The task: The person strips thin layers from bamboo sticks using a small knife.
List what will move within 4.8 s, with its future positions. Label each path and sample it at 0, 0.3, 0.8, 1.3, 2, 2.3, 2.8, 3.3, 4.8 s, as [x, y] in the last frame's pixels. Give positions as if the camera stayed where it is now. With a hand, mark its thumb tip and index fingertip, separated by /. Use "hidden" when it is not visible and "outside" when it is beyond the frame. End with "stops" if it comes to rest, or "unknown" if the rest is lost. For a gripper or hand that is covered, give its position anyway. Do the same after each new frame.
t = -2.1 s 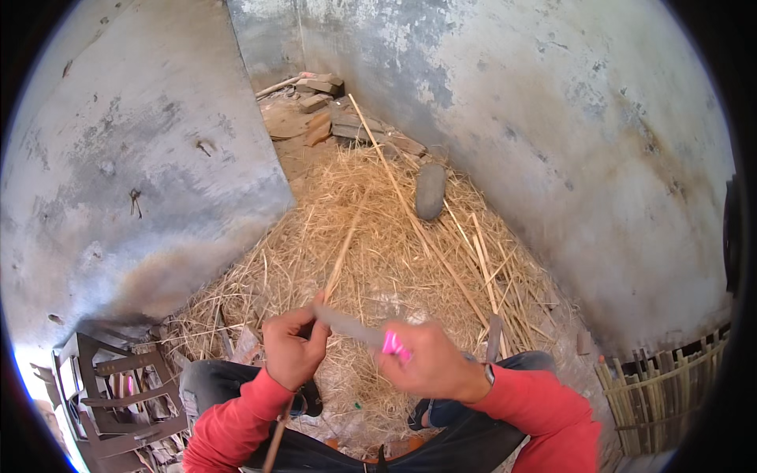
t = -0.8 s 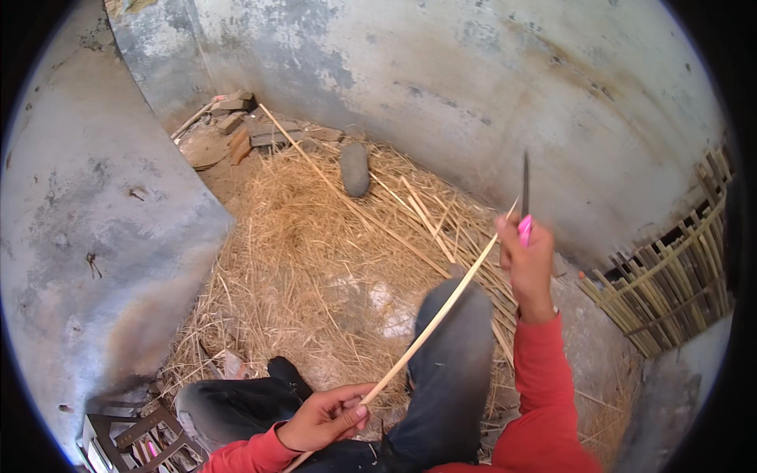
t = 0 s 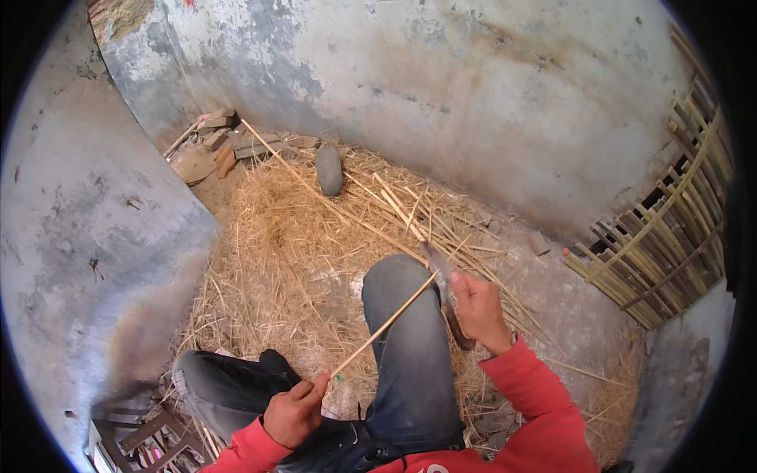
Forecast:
small knife with pink handle: [444, 267] [436, 275] [445, 290] [433, 308] [429, 301] [438, 292] [446, 293] [441, 293] [426, 282]
thin bamboo stick: [378, 332] [376, 334] [374, 342] [375, 342] [371, 350] [378, 343] [384, 327] [385, 315] [378, 309]
left hand: [313, 399]/[328, 374] [310, 404]/[325, 376] [316, 400]/[330, 376] [321, 397]/[332, 376] [304, 419]/[307, 402] [310, 411]/[313, 395] [322, 394]/[321, 379] [324, 377]/[325, 367] [289, 393]/[285, 396]
right hand: [456, 273]/[460, 294] [448, 288]/[453, 309] [455, 291]/[461, 319] [437, 305]/[441, 333] [439, 309]/[440, 334] [452, 298]/[454, 325] [451, 295]/[461, 321] [441, 292]/[451, 319] [436, 290]/[445, 318]

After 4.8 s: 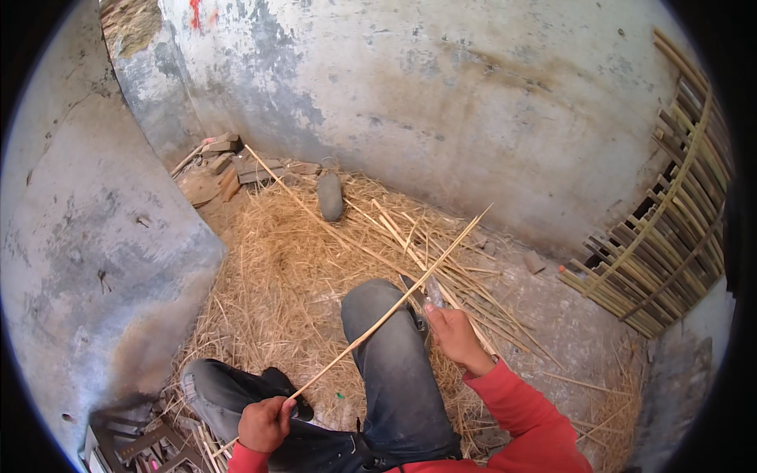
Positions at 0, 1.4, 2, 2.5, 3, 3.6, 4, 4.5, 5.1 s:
small knife with pink handle: [420, 300] [420, 318] [420, 321] [413, 319] [400, 319] [398, 320] [394, 325] [389, 325] [442, 252]
thin bamboo stick: [376, 326] [377, 325] [382, 321] [377, 323] [373, 325] [376, 320] [382, 318] [384, 313] [265, 262]
left hand: [292, 404]/[288, 407] [302, 392]/[296, 398] [315, 384]/[309, 393] [320, 382]/[314, 392] [329, 378]/[319, 393] [344, 366]/[334, 377] [351, 360]/[341, 374] [357, 355]/[348, 367] [276, 277]/[293, 278]
right hand: [429, 307]/[438, 333] [425, 312]/[438, 337] [421, 315]/[440, 336] [417, 313]/[435, 338] [409, 320]/[424, 343] [406, 320]/[421, 347] [400, 329]/[416, 344] [399, 327]/[415, 344] [422, 276]/[423, 287]

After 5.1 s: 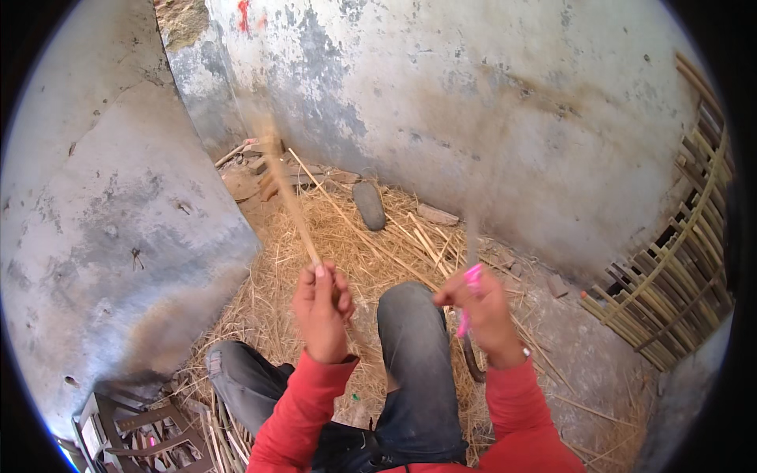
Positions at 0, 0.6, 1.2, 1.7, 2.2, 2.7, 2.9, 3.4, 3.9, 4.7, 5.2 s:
small knife with pink handle: [472, 258] [498, 284] [482, 295] [427, 344] [444, 310] [434, 311] [430, 314] [438, 320] [444, 301] [451, 286] [459, 281]
thin bamboo stick: [312, 253] [368, 261] [384, 333] [389, 325] [394, 326] [401, 324] [400, 327] [397, 330] stops
left hand: [321, 268]/[337, 270] [308, 273]/[298, 247] [340, 341]/[339, 332] [355, 344]/[342, 344] [362, 354]/[351, 354] [366, 355]/[356, 354] [360, 359]/[351, 358] [358, 363]/[349, 366] [362, 363]/[352, 367] [361, 362]/[349, 366] [350, 369]/[340, 370]
right hand: [453, 278]/[452, 288] [481, 313]/[490, 314] [475, 309]/[481, 305] [437, 349]/[452, 356] [448, 323]/[469, 328] [435, 317]/[445, 345] [432, 316]/[456, 333] [438, 324]/[451, 332] [443, 310]/[461, 315] [454, 292]/[473, 303] [458, 288]/[476, 306]

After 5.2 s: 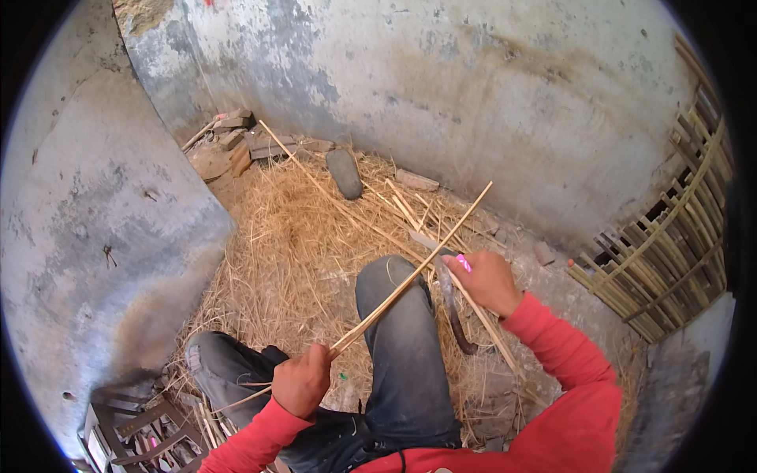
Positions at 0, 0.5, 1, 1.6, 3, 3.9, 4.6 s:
small knife with pink handle: [445, 252] [435, 257] [440, 238] [443, 234] [445, 237] [453, 232] [451, 225]
left hand: [332, 354]/[321, 356] [327, 363]/[316, 365] [330, 369]/[319, 370] [325, 377]/[315, 380] [327, 373]/[310, 371] [329, 376]/[311, 381] [340, 376]/[326, 380]
right hand: [445, 261]/[465, 279] [443, 260]/[461, 286] [443, 249]/[468, 257] [447, 243]/[470, 246] [453, 248]/[470, 268] [459, 240]/[480, 264] [459, 237]/[479, 240]

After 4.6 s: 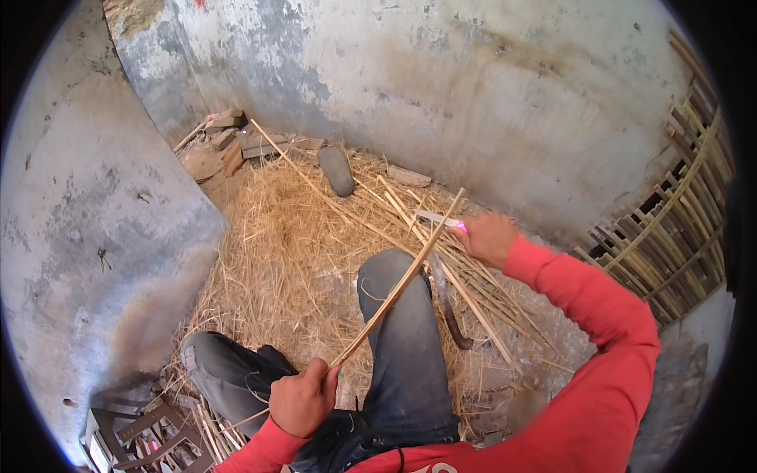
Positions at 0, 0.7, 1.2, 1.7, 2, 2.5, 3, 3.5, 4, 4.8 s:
small knife with pink handle: [445, 221] [442, 215] [445, 218] [444, 227] [454, 219] [485, 212] [487, 197] [444, 155] [287, 253] [350, 236]
thin bamboo stick: [375, 319] [374, 316] [371, 313] [369, 314] [372, 319] [374, 312] [360, 312] [348, 277] [286, 235] [316, 294]
left hand: [336, 374]/[321, 378] [327, 377]/[314, 382] [323, 372]/[307, 376] [313, 377]/[301, 382] [312, 386]/[303, 391] [311, 381]/[299, 387] [224, 311]/[199, 297] [312, 351]/[322, 334] [270, 311]/[281, 300] [290, 368]/[305, 355]
right hand: [452, 232]/[473, 235] [449, 228]/[458, 237] [450, 230]/[460, 248] [452, 237]/[466, 253] [457, 232]/[467, 246] [473, 222]/[482, 238] [455, 210]/[467, 208] [425, 177]/[436, 184] [298, 260]/[317, 274] [339, 263]/[365, 272]

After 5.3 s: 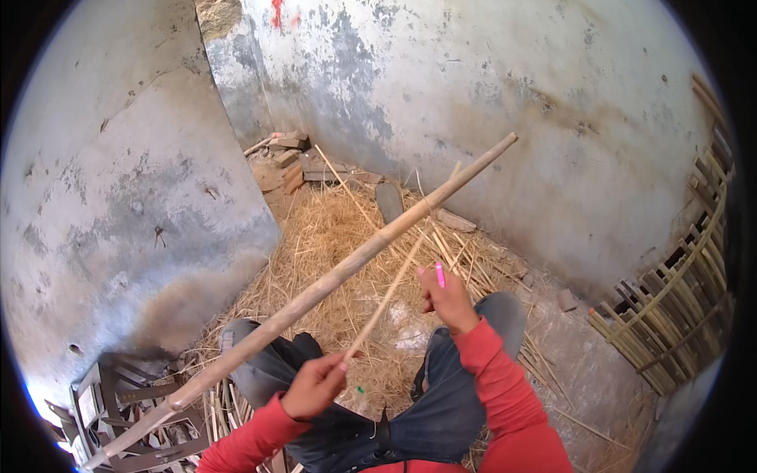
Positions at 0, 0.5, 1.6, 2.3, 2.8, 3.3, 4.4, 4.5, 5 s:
small knife with pink handle: [439, 270] [501, 285] [495, 304] [451, 292] [436, 289] [406, 263] [361, 231] [392, 187] [388, 204]
thin bamboo stick: [381, 307] [446, 333] [454, 339] [426, 298] [416, 292] [386, 280] [346, 257] [352, 260] [329, 266]
long thick bamboo pole: [310, 296] [327, 291] [163, 275] [129, 204] [99, 291] [74, 383] stops
left hand: [349, 368]/[362, 359] [328, 317]/[327, 287] [111, 357]/[101, 346] [179, 161]/[172, 143] [97, 304]/[88, 288] [149, 366]/[146, 360] [330, 293]/[340, 277] [328, 300]/[337, 283] [311, 308]/[319, 293]
right hand: [425, 271]/[425, 293] [465, 281]/[468, 297] [466, 300]/[473, 314] [416, 300]/[428, 314] [404, 299]/[414, 317] [378, 285]/[403, 293] [368, 230]/[388, 246] [386, 201]/[403, 222] [382, 205]/[403, 220]

